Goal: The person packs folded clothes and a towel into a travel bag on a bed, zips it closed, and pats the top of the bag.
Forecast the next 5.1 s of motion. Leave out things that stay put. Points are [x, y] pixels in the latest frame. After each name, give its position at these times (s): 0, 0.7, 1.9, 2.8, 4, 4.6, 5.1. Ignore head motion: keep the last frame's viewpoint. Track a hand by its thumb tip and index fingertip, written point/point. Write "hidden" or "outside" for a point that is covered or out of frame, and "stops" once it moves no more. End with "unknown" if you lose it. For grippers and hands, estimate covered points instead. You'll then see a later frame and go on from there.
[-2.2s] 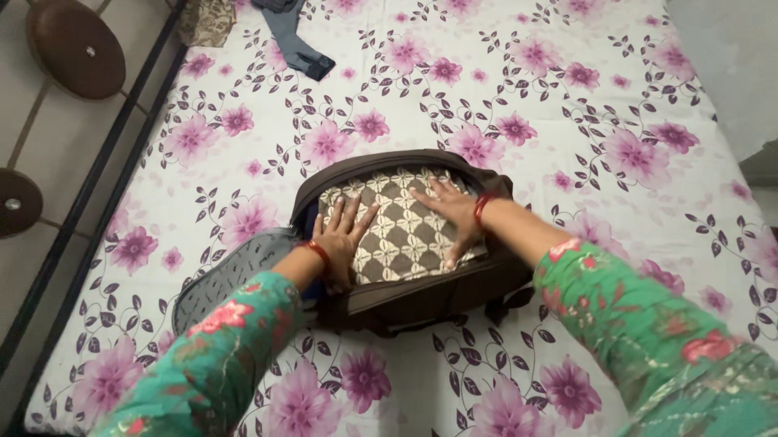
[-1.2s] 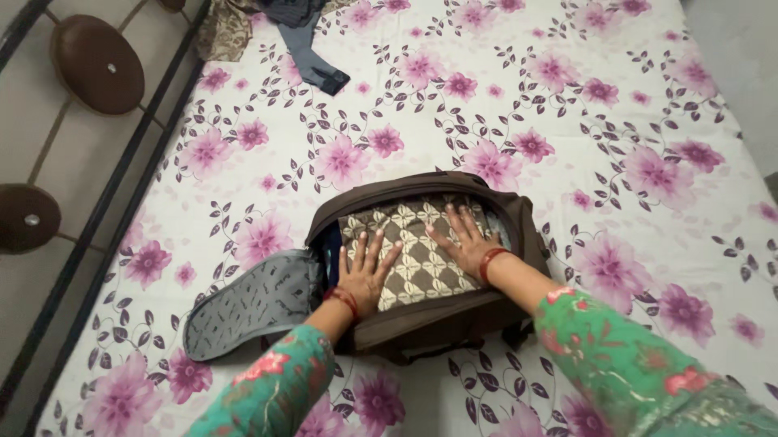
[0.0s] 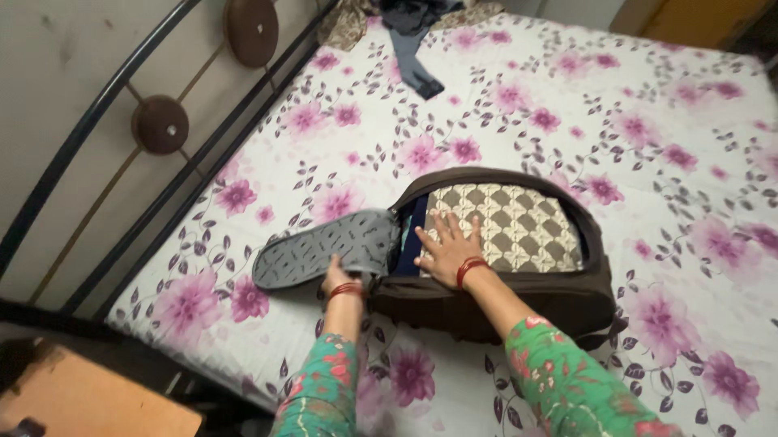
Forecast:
brown travel bag: [486, 257] [512, 238] [511, 250] [511, 243] [551, 254] [527, 245] [527, 243]
left hand: [336, 250]/[338, 259] [477, 264]/[451, 231] [386, 264]/[383, 261] [422, 241]/[416, 252] [490, 245]/[484, 214] [600, 287]/[613, 246] [616, 280]/[600, 244]
right hand: [416, 260]/[418, 227] [578, 212]/[552, 189] [458, 238]/[461, 206] [460, 252]/[455, 232] [534, 252]/[547, 265] [619, 257]/[625, 261] [612, 216]/[616, 211]

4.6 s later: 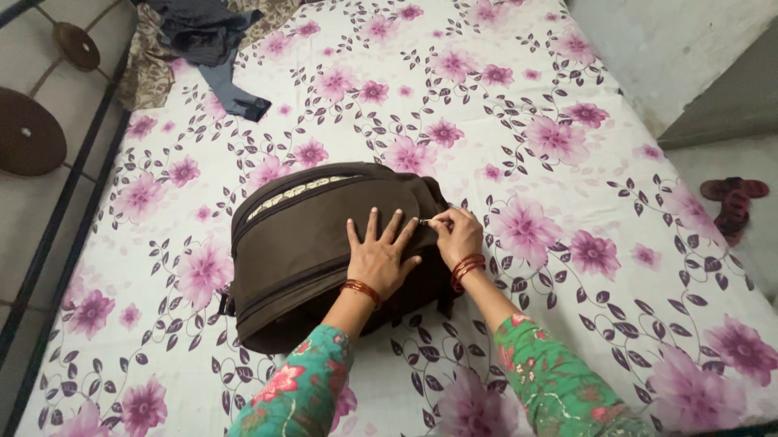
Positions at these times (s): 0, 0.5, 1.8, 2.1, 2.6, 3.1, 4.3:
left hand: [419, 258]/[414, 217] [426, 247]/[410, 218] [377, 172]/[367, 170] [371, 172]/[365, 176] [332, 176]/[325, 181] [259, 201]/[255, 212] [247, 241]/[221, 252]
right hand: [432, 219]/[438, 221] [419, 183]/[418, 177] [380, 165]/[372, 156] [382, 179]/[380, 173] [383, 181]/[379, 183] [384, 184]/[375, 178] [282, 247]/[272, 219]

